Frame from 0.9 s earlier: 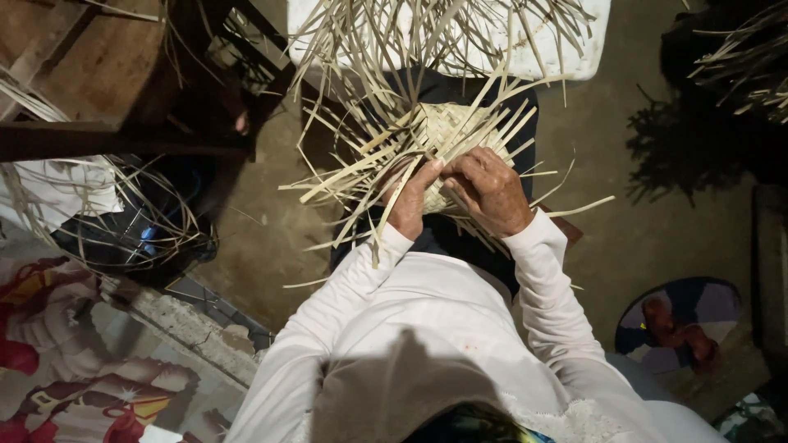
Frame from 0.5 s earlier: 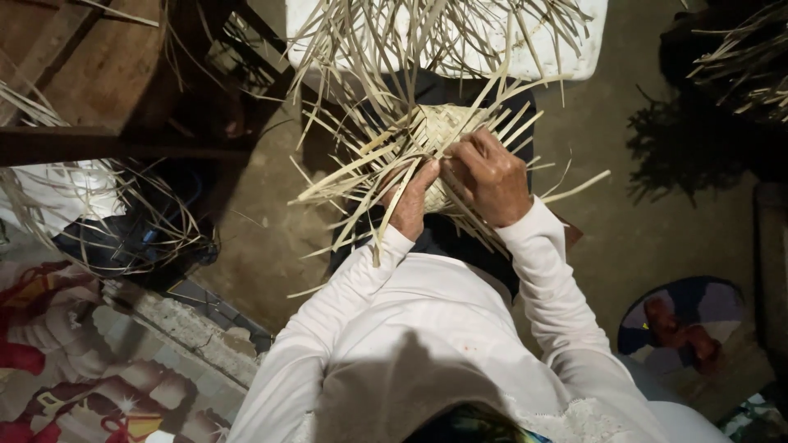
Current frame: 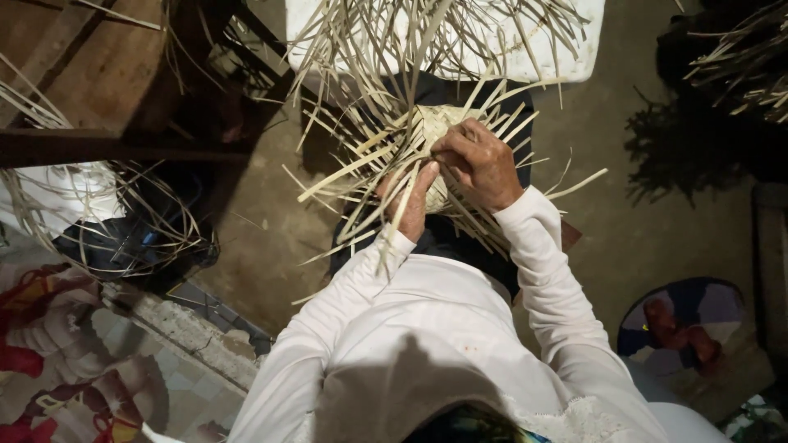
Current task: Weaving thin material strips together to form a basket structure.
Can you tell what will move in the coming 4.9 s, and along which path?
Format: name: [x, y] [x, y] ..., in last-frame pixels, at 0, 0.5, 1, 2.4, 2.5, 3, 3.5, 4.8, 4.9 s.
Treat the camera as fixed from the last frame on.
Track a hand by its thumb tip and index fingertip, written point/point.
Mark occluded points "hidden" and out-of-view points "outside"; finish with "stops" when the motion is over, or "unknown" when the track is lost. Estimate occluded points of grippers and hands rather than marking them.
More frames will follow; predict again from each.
left hand: [446, 163]/[432, 159] [439, 165]/[435, 172] [428, 170]/[429, 168] [428, 163]/[430, 146] [429, 162]/[431, 145] [417, 175]/[421, 156] [420, 179]/[429, 168] [432, 183]/[432, 177] [432, 185]/[431, 178]
right hand: [436, 151]/[436, 152] [436, 148]/[439, 148] [433, 154]/[439, 152] [391, 261]/[389, 258] [392, 264]/[388, 262] [436, 182]/[436, 165] [427, 175]/[428, 182] [429, 194]/[434, 183] [431, 192]/[435, 181]

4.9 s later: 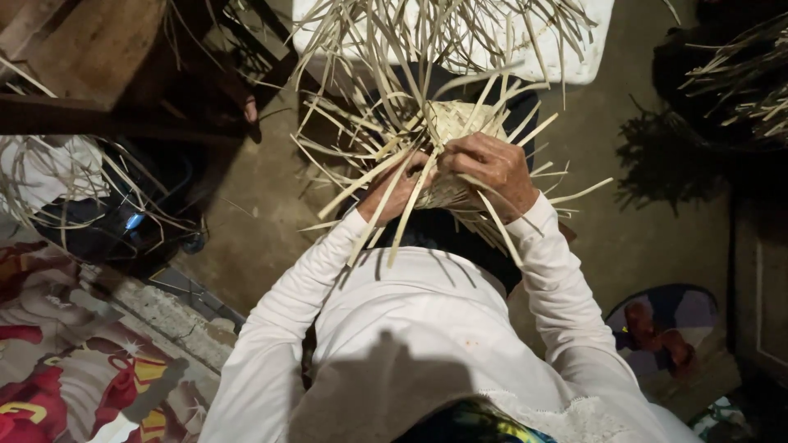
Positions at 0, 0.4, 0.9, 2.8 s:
left hand: [440, 176]/[439, 170] [436, 177]/[438, 171] [446, 170]/[450, 172] [433, 161]/[433, 168]
right hand: [446, 181]/[448, 171] [442, 171]/[454, 169] [444, 166]/[450, 167] [455, 145]/[477, 140]

